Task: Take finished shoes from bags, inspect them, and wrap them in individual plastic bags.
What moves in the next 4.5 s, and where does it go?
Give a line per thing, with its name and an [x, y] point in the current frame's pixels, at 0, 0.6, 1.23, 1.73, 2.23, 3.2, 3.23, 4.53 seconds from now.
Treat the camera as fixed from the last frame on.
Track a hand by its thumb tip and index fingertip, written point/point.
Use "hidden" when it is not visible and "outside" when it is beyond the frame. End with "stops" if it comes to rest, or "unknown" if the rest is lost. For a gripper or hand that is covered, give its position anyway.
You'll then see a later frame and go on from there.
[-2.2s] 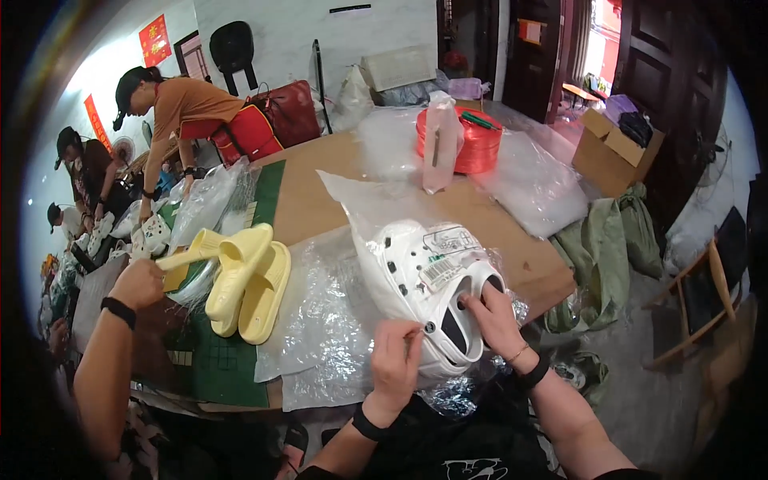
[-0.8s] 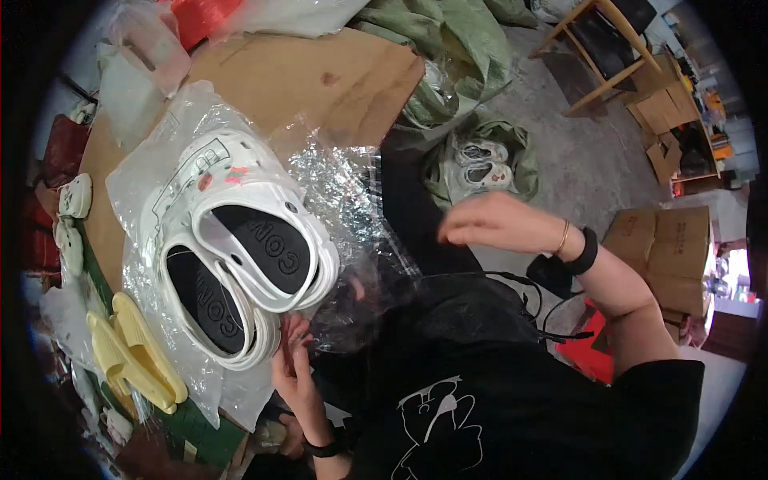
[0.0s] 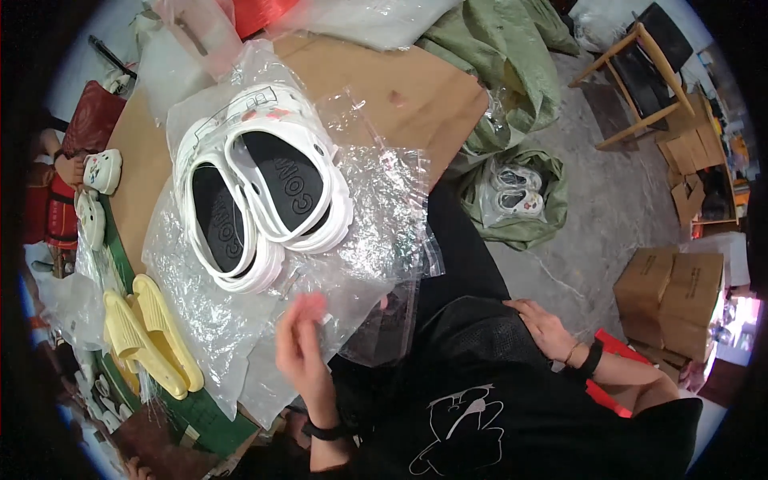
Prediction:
pair of white clogs: [260, 186] [260, 186] [253, 179] [242, 184] [237, 184] [234, 200] [232, 201] [220, 220]
frosted plastic bag with barcode label: [246, 150] [246, 150] [240, 145] [226, 144] [227, 156] [226, 187] [223, 188] [200, 222]
left hand: [305, 321]/[301, 296] [369, 387]/[375, 368] [344, 228]/[315, 179] [329, 225]/[293, 179] [343, 231]/[323, 198] [200, 269]/[188, 252] [199, 271]/[191, 257] [305, 301]/[272, 283]
right hand: [522, 317]/[509, 303] [521, 310]/[506, 297] [323, 135]/[330, 131] [305, 161]/[306, 151] [265, 170]/[253, 152] [262, 282]/[225, 268] [263, 284]/[229, 268] [324, 169]/[309, 148]

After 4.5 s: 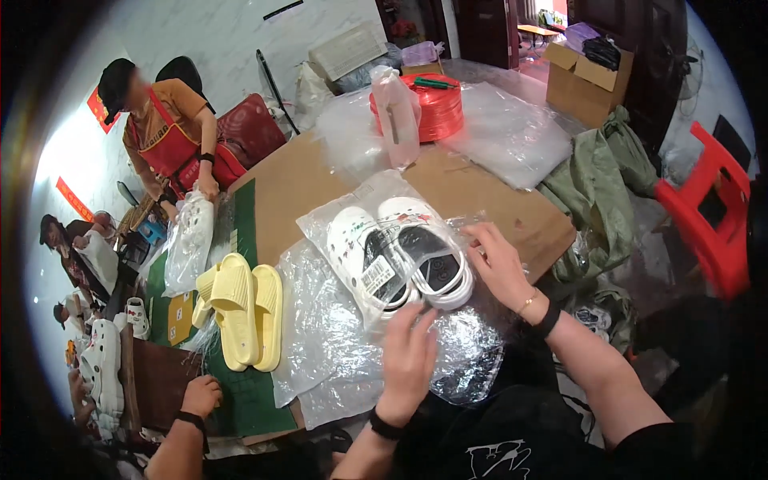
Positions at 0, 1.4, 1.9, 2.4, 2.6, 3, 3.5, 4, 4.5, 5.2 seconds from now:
pair of white clogs: [398, 254] [396, 250] [386, 245] [378, 247] [378, 250] [378, 252] [364, 229] [527, 233] [633, 291] [591, 383]
frosted plastic bag with barcode label: [384, 250] [396, 253] [387, 256] [382, 263] [379, 265] [379, 264] [372, 236] [533, 248] [648, 292] [598, 382]
left hand: [425, 331]/[417, 305] [364, 340]/[341, 322] [363, 320]/[360, 317] [368, 349]/[364, 340] [359, 351]/[356, 338] [359, 323]/[372, 308] [363, 339]/[373, 323] [484, 318]/[454, 276] [621, 355]/[631, 310] [570, 371]/[575, 358]
right hand: [470, 253]/[465, 238] [432, 326]/[418, 313] [405, 306]/[381, 292] [439, 321]/[423, 306] [443, 280]/[443, 264] [434, 273]/[440, 228] [425, 314]/[415, 271] [597, 319]/[614, 267] [610, 355]/[601, 330] [582, 413]/[583, 405]

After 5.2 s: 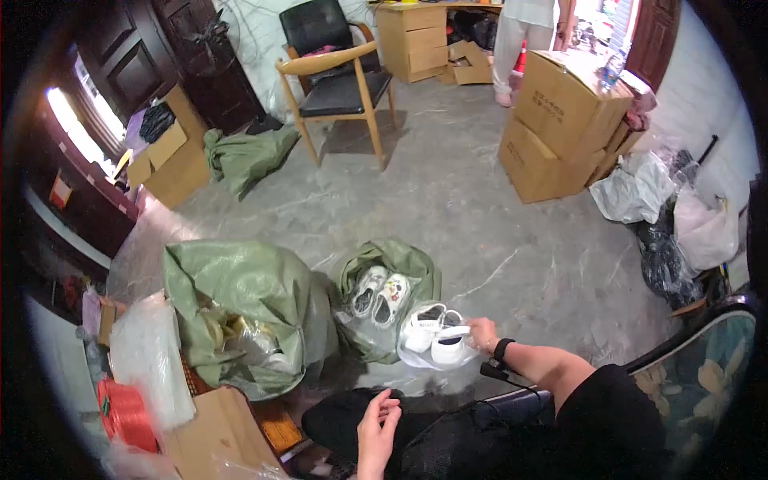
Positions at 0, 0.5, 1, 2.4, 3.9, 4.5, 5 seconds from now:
pair of white clogs: [434, 336] [410, 316] [422, 312] [382, 281] [312, 365] hidden hidden
frosted plastic bag with barcode label: [434, 341] [411, 313] [417, 300] [380, 278] [313, 365] hidden hidden
small green woven sack: [384, 294] [384, 294] [386, 274] [374, 266] [381, 306] hidden hidden
left hand: [397, 409]/[387, 393] [373, 332]/[365, 320] [360, 287]/[343, 277] [334, 277]/[333, 274] [348, 422]/[309, 399] unknown
right hand: [471, 329]/[461, 326] [446, 321]/[441, 317] [461, 332]/[457, 328] [404, 297]/[404, 286] [403, 268]/[396, 261] [277, 390]/[273, 395] [277, 442]/[271, 448]

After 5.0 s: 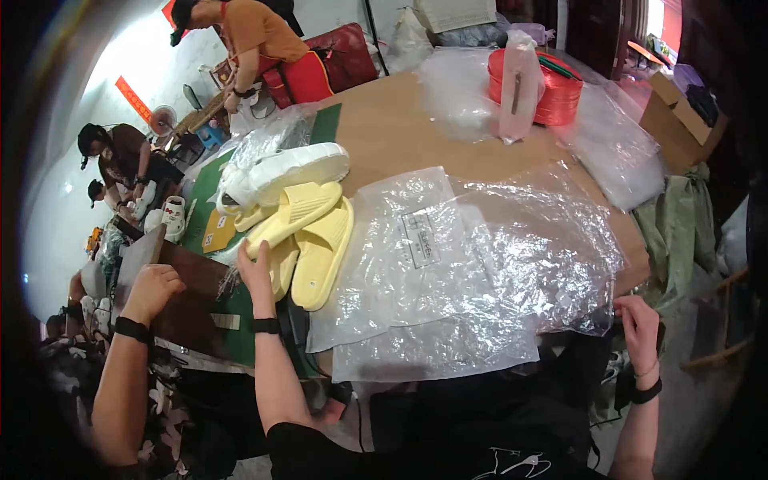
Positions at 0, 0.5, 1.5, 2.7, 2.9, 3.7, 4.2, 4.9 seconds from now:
pair of yellow slippers: [288, 226] [280, 239] [587, 258] [578, 266] [574, 268] [635, 299] [637, 305] [590, 313]
left hand: [262, 239]/[248, 239] [250, 273]/[248, 264] [507, 326]/[505, 299] [521, 326]/[528, 297] [512, 315]/[514, 285] [554, 289]/[547, 261] [525, 282]/[527, 275] [535, 303]/[542, 262]
right hand: [625, 311]/[620, 303] [548, 309]/[545, 281] [592, 284]/[605, 258] [559, 287]/[564, 268] [559, 285]/[562, 266] [628, 316]/[633, 304] [621, 317]/[624, 305] [566, 329]/[565, 312]

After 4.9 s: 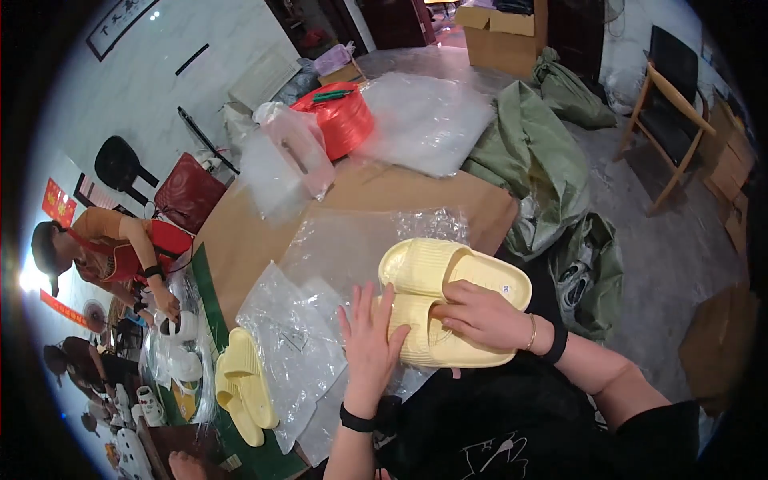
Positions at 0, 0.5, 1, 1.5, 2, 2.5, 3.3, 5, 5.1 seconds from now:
pair of yellow slippers: [454, 302] [417, 301] [390, 310] [380, 288] [382, 288] [382, 288] [387, 302] [344, 300] [386, 261]
clear plastic bag: [378, 282] [389, 282] [388, 299] [390, 294] [398, 293] [395, 292] [388, 299] [344, 299] [389, 265]
left hand: [405, 323]/[385, 289] [388, 354]/[320, 341] [430, 378]/[439, 357] [407, 382]/[431, 373] [363, 423]/[351, 408] [409, 397]/[413, 371] [367, 368]/[365, 351] [374, 382]/[374, 362] [390, 371]/[386, 344]
right hand: [447, 326]/[439, 312] [436, 328]/[426, 311] [405, 329]/[388, 312] [400, 318]/[379, 297] [539, 273]/[520, 256] [494, 301]/[461, 306] [484, 266]/[467, 283] [436, 322]/[425, 293] [480, 290]/[465, 262]

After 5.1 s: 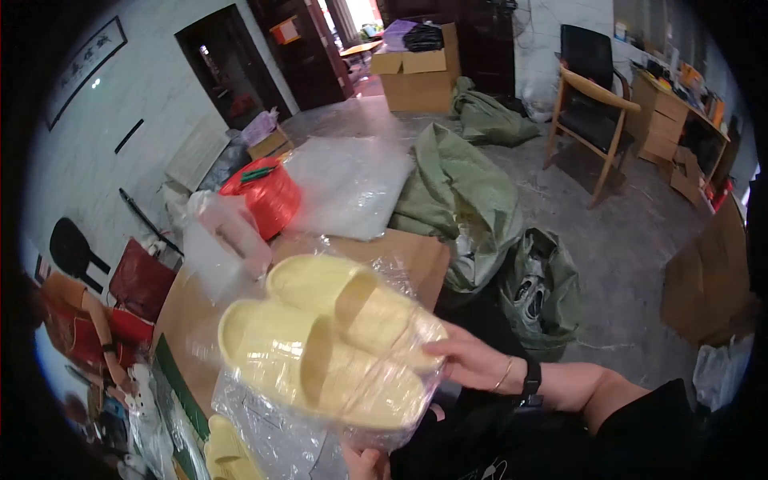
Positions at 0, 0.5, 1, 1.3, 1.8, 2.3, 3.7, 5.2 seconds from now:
pair of yellow slippers: [332, 340] [533, 187] [497, 192] [426, 212] [409, 213] [437, 206] stops
clear plastic bag: [336, 342] [536, 186] [501, 185] [428, 210] [411, 212] [440, 206] stops
large green woven sack: [460, 204] [460, 204] [451, 214] [467, 191] [462, 203] [478, 201] stops
left hand: [367, 435]/[357, 411] [438, 269]/[442, 258] [416, 202]/[397, 194] [403, 194]/[388, 179] [392, 205]/[379, 192] [466, 251]/[458, 231] [346, 372]/[323, 370] [527, 394]/[502, 362]
right hand: [429, 344]/[409, 320] [569, 227]/[572, 212] [525, 219]/[532, 200] [450, 218]/[450, 207] [418, 217]/[430, 195] [475, 262]/[472, 255] [527, 438]/[509, 430] [541, 386]/[544, 354]

